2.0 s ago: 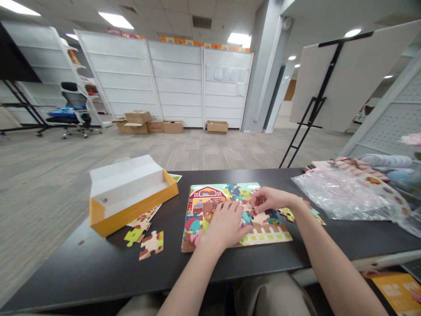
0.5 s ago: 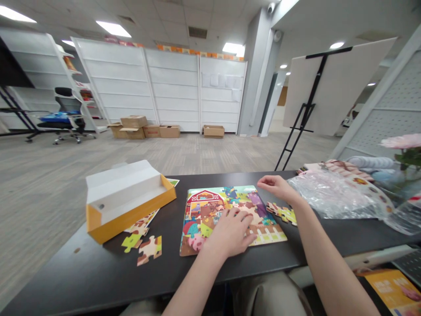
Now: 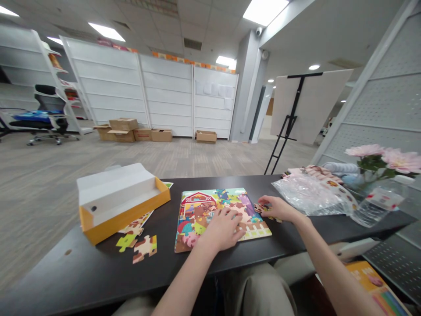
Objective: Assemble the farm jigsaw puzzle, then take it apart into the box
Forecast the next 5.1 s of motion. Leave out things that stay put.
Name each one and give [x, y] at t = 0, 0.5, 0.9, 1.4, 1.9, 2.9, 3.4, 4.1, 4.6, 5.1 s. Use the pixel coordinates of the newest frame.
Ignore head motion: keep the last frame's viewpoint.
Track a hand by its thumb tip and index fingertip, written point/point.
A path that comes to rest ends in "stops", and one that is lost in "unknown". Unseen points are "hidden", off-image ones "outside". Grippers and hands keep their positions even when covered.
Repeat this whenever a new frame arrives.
brown spotted puzzle piece: [261, 209] [260, 208] [258, 205] [250, 205] stops
red barn puzzle piece: hidden hidden hidden hidden hidden [280, 204] [280, 204] [280, 203] [279, 202] [209, 204]
left hand: [245, 230]/[244, 219] [245, 230]/[243, 218] [245, 229]/[244, 218] [245, 229]/[243, 218] [245, 228]/[243, 219] [244, 228]/[243, 220] [244, 227]/[243, 219] [243, 227]/[243, 219] [242, 225]/[242, 216] [183, 208]/[188, 206]
right hand: [261, 215]/[258, 204] [263, 214]/[260, 204] [260, 212]/[258, 201] [254, 209]/[249, 204] [252, 207]/[247, 210] [247, 206]/[244, 209] [290, 207]/[288, 208] [278, 205]/[281, 204] [278, 205]/[283, 201] [214, 208]/[217, 203]

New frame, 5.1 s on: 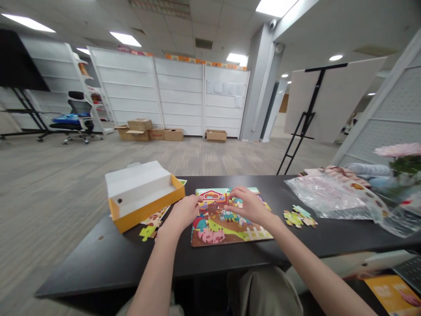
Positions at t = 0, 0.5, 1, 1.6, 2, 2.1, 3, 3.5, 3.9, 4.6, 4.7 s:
red barn puzzle piece: [222, 202] [211, 209] [212, 208] [213, 208] [222, 206] stops
yellow-green patterned puzzle piece: [293, 219] [293, 219] [293, 219] [293, 219] [292, 218] [292, 218] [294, 216] [287, 213] [285, 209] [238, 194] [236, 195]
left hand: [198, 204]/[202, 203] [203, 215]/[203, 213] [208, 213]/[207, 214] [210, 211]/[213, 213] [212, 211]/[212, 213] [212, 211]/[212, 213] [214, 215]/[212, 213] stops
right hand: [228, 206]/[231, 202] [217, 215]/[215, 210] [219, 212]/[214, 210] [219, 211]/[215, 212] [280, 218]/[278, 217] [293, 222]/[294, 219] [291, 221]/[293, 212] [286, 204]/[284, 202] [284, 213]/[281, 205] [236, 192]/[240, 191] [235, 194]/[239, 192]

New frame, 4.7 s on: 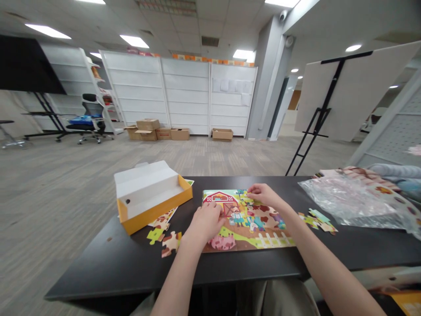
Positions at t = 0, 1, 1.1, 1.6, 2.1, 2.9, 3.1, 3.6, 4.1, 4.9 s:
yellow-green patterned puzzle piece: [246, 197] [250, 201] [250, 201] [250, 202] [250, 204] stops
pale blue puzzle piece: [318, 216] [318, 216] [318, 216] [318, 216] [318, 216] [318, 216] [314, 210] [302, 206] [300, 205] [280, 195]
right hand: [245, 197]/[248, 195] [247, 201]/[246, 203] [246, 201]/[244, 202] [246, 201]/[243, 201] [249, 203]/[246, 205] [317, 219]/[322, 220] [313, 214]/[317, 214] [322, 227]/[327, 224] [303, 210]/[304, 207] [284, 195]/[282, 193]

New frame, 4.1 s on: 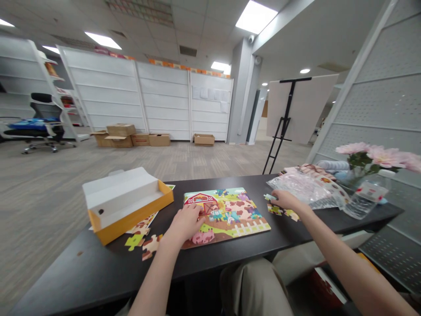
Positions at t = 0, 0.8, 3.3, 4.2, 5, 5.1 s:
pale blue puzzle piece: [270, 197] [253, 190] hidden [267, 194] stops
cream and brown spotted puzzle piece: [151, 247] [151, 247] [151, 247] [173, 230] [255, 205] [257, 206]
left hand: [204, 217]/[202, 215] [200, 216]/[203, 216] [148, 238]/[149, 234] [176, 223]/[175, 220] [206, 213]/[208, 211] [202, 215]/[202, 212]
right hand: [272, 201]/[273, 199] [255, 190]/[254, 188] unknown

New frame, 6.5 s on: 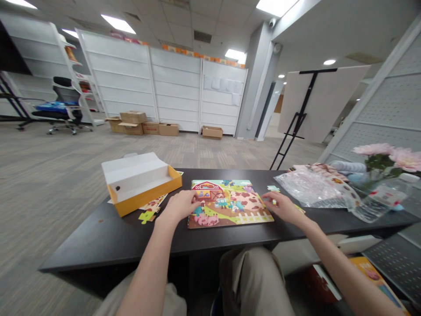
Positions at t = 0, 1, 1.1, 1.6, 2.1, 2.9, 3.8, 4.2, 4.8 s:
lime green puzzle piece: [280, 203] [280, 203] [280, 203] [278, 204] [279, 202] [251, 179] [248, 182] [244, 182] [247, 185]
left hand: [201, 202]/[196, 202] [199, 228]/[201, 212] [199, 228]/[201, 212] [200, 228]/[201, 211] [202, 202]/[197, 200] [203, 194]/[202, 194] [201, 198]/[199, 197] stops
right hand: [266, 201]/[263, 200] [263, 219]/[264, 214] [263, 219]/[264, 214] [278, 209]/[275, 207] [282, 207]/[277, 200] [250, 176]/[252, 176] [248, 183]/[248, 177] [244, 183]/[247, 181] [249, 184]/[250, 183]

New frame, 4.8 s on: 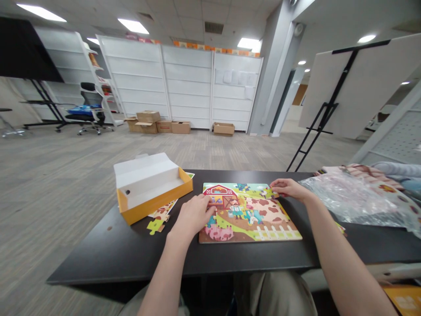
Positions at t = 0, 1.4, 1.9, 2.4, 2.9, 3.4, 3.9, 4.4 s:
green and peach puzzle piece: [340, 228] [336, 228] [330, 220] [267, 182] [242, 185] [242, 183] [225, 208] [210, 216]
left hand: [212, 206]/[210, 205] [223, 207]/[221, 206] [221, 209]/[220, 207] [218, 207]/[215, 205] [219, 206]/[217, 204] [219, 207]/[219, 205] [220, 206]/[221, 197] [206, 216]/[206, 211]
right hand: [270, 190]/[270, 188] [327, 219]/[332, 219] [317, 215]/[327, 217] [266, 183]/[269, 180] [244, 182]/[245, 179] [244, 183]/[242, 178] [232, 198]/[231, 192] [234, 192]/[234, 191]

